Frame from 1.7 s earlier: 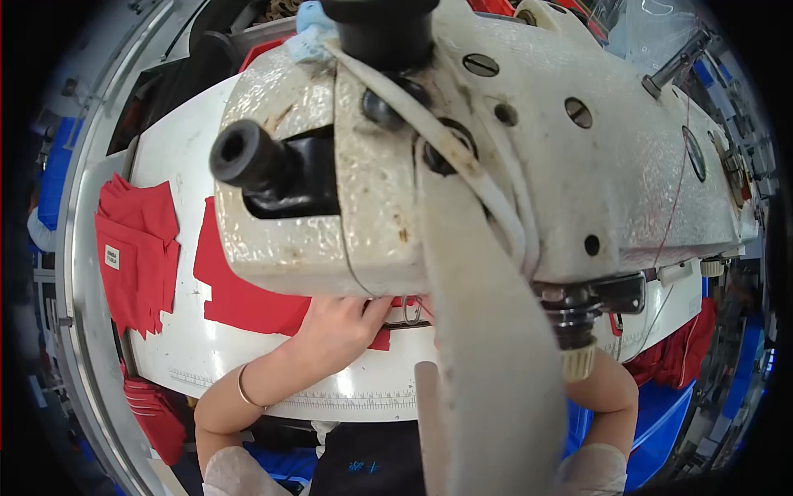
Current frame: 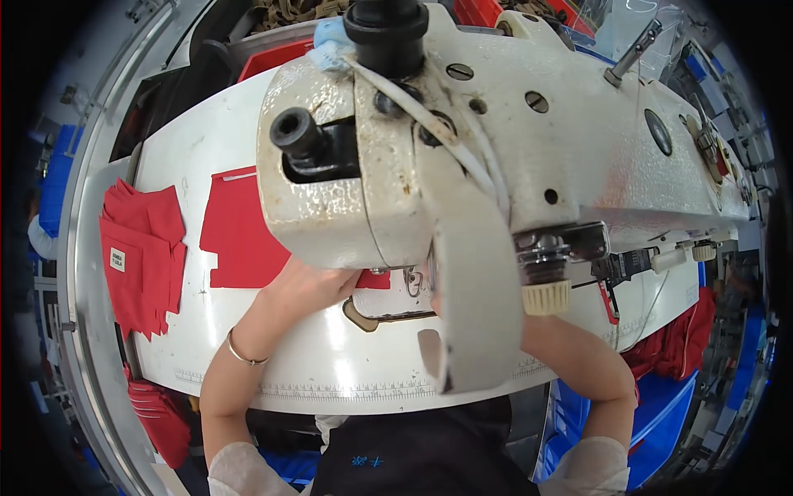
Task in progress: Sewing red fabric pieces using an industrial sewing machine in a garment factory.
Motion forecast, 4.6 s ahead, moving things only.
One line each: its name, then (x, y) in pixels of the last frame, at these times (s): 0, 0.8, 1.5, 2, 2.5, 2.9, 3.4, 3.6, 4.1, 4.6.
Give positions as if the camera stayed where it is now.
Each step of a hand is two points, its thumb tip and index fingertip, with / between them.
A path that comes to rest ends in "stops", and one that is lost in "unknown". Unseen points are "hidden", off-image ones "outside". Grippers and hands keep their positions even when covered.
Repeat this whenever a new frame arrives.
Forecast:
red fabric pouch with white trim: (258, 238) (327, 344) (346, 350) (345, 350) (351, 351) (357, 350) (352, 345) (355, 344) (349, 328) (342, 353)
left hand: (356, 265)/(372, 250) (340, 307)/(314, 309) (396, 286)/(387, 265) (394, 283)/(388, 268) (389, 285)/(386, 261) (374, 291)/(378, 282) (370, 279)/(381, 266) (375, 279)/(382, 266) (404, 446)/(406, 420) (359, 454)/(367, 448)
right hand: (446, 297)/(456, 293) (399, 408)/(366, 385) (433, 335)/(410, 317) (434, 343)/(419, 321) (430, 334)/(410, 307) (439, 325)/(424, 313) (430, 299)/(386, 280) (440, 312)/(414, 294) (431, 430)/(407, 418) (416, 436)/(383, 430)

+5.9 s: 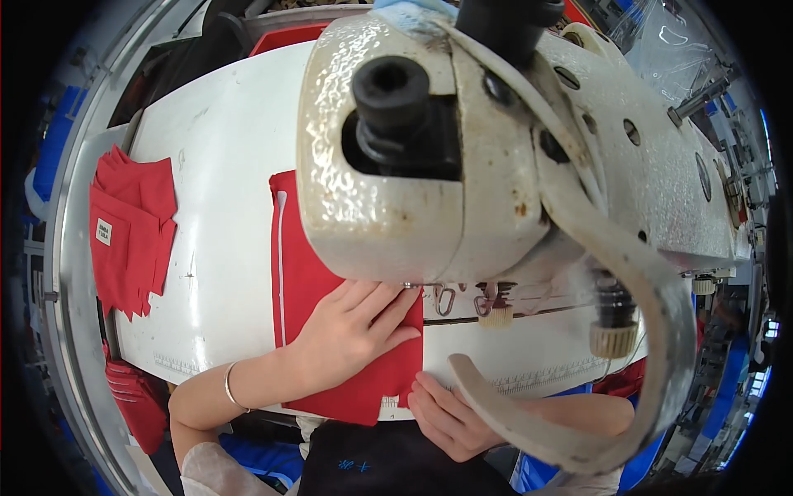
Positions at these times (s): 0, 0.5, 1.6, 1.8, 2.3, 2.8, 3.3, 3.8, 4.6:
red fabric pouch with white trim: (325, 288) (332, 302) (278, 226) (285, 217) (292, 229) (282, 306) (281, 306) (279, 309) (286, 296)
left hand: (402, 335)/(404, 296) (381, 354)/(400, 323) (355, 275)/(374, 262) (358, 270)/(380, 253) (308, 239)/(272, 206) (368, 293)/(361, 279) (386, 289)/(383, 270) (386, 291)/(385, 270) (373, 311)/(389, 284)
right hand: (435, 412)/(426, 399) (431, 361)/(414, 346) (444, 301)/(448, 301) (447, 311)/(450, 307) (409, 363)/(394, 323) (409, 390)/(388, 359) (430, 349)/(408, 324) (434, 339)/(409, 319) (433, 340)/(410, 311)

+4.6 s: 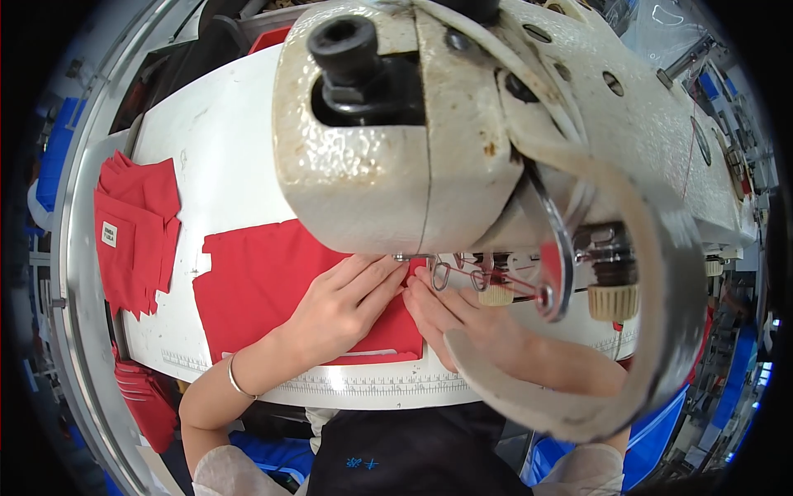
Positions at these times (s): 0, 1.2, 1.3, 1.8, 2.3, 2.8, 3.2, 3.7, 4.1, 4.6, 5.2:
red fabric pouch with white trim: (295, 285) (280, 257) (292, 253) (312, 265) (315, 273) (315, 281) (307, 283) (250, 283) (226, 273) (215, 276) (225, 262)
left hand: (383, 300)/(399, 271) (378, 264)/(393, 257) (385, 291)/(389, 278) (387, 327)/(394, 324) (377, 334)/(387, 324) (379, 348)/(374, 347) (387, 344)/(388, 339) (385, 293)/(398, 275) (367, 280)/(383, 264) (359, 292)/(382, 275) (359, 280)/(380, 262)
right hand: (444, 330)/(421, 300) (443, 300)/(414, 279) (441, 314)/(418, 295) (433, 309)/(418, 299) (430, 313)/(424, 302) (434, 318)/(426, 304) (453, 352)/(443, 333) (440, 318)/(429, 297) (439, 311)/(435, 294) (440, 297)/(442, 285) (441, 298)/(437, 280)

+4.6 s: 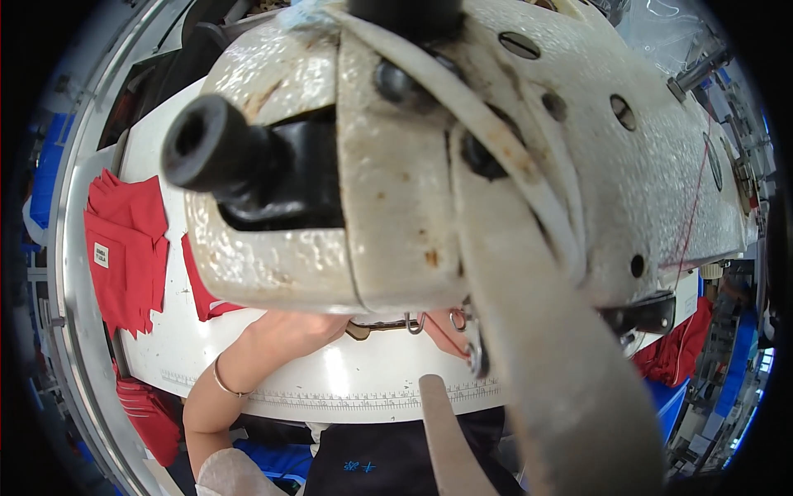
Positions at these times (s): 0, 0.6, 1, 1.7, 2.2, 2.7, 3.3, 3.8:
red fabric pouch with white trim: (203, 298) (212, 283) (223, 280) (258, 230) (275, 253) (261, 361) (336, 473) outside
left hand: (347, 304)/(367, 287) (346, 292)/(365, 273) (350, 281)/(368, 263) (346, 269)/(372, 252) (271, 336)/(278, 319) (311, 406)/(287, 391) outside outside/(327, 473)
right hand: (429, 305)/(430, 293) (429, 306)/(425, 288) (427, 312)/(418, 283) (448, 300)/(443, 285) (378, 370)/(352, 335) (267, 438)/(246, 420) (379, 437)/(387, 432) outside/(389, 489)

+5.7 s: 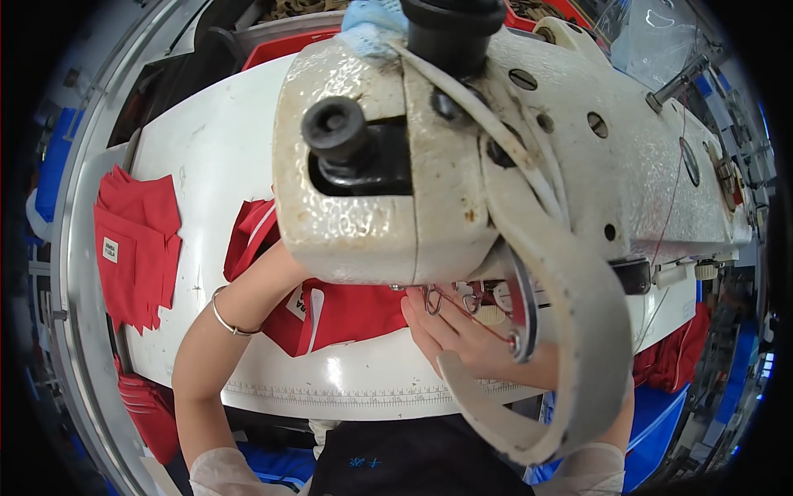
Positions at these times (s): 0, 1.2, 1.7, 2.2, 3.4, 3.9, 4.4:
red fabric pouch with white trim: (328, 304) (267, 259) (264, 209) (283, 180) (374, 454) (394, 495) outside
left hand: (383, 254)/(394, 232) (362, 318)/(394, 293) (350, 267)/(369, 252) (289, 261)/(308, 233) (286, 457)/(203, 407) (374, 479)/(365, 461) (353, 480)/(355, 470)
right hand: (428, 341)/(401, 322) (442, 326)/(429, 306) (447, 302)/(445, 284) (446, 297)/(455, 294) (404, 451)/(407, 439) (436, 491)/(435, 475) (439, 495)/(430, 491)

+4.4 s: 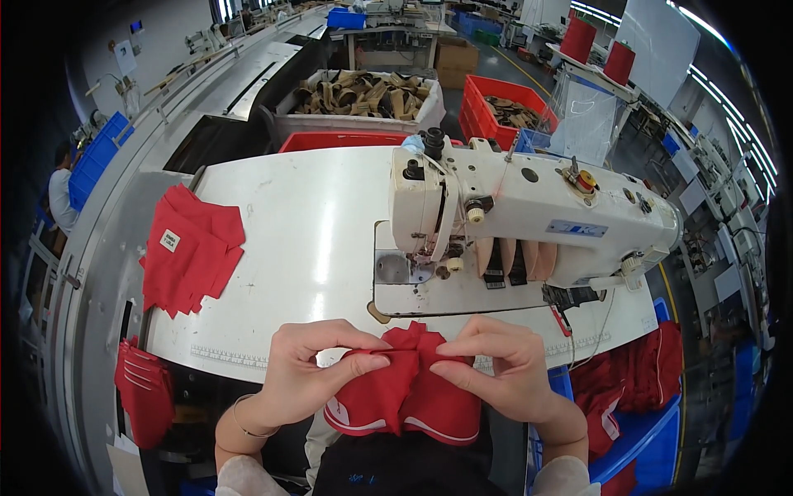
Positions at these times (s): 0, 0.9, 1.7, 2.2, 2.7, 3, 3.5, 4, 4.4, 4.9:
red fabric pouch with white trim: (406, 382) (298, 296) (349, 318) (355, 303) (330, 294) (322, 276) (323, 248) (330, 236) (337, 229) (305, 323)
left hand: (378, 362)/(382, 349) (353, 285)/(354, 282) unknown
right hand: (438, 373)/(432, 350) (346, 343)/(344, 315) (416, 348)/(398, 328) (421, 319)/(403, 296) (433, 346)/(421, 324) (435, 328)/(423, 305) (442, 321)/(442, 313) (434, 313)/(445, 310) (432, 317)/(430, 306) (344, 342)/(348, 323)

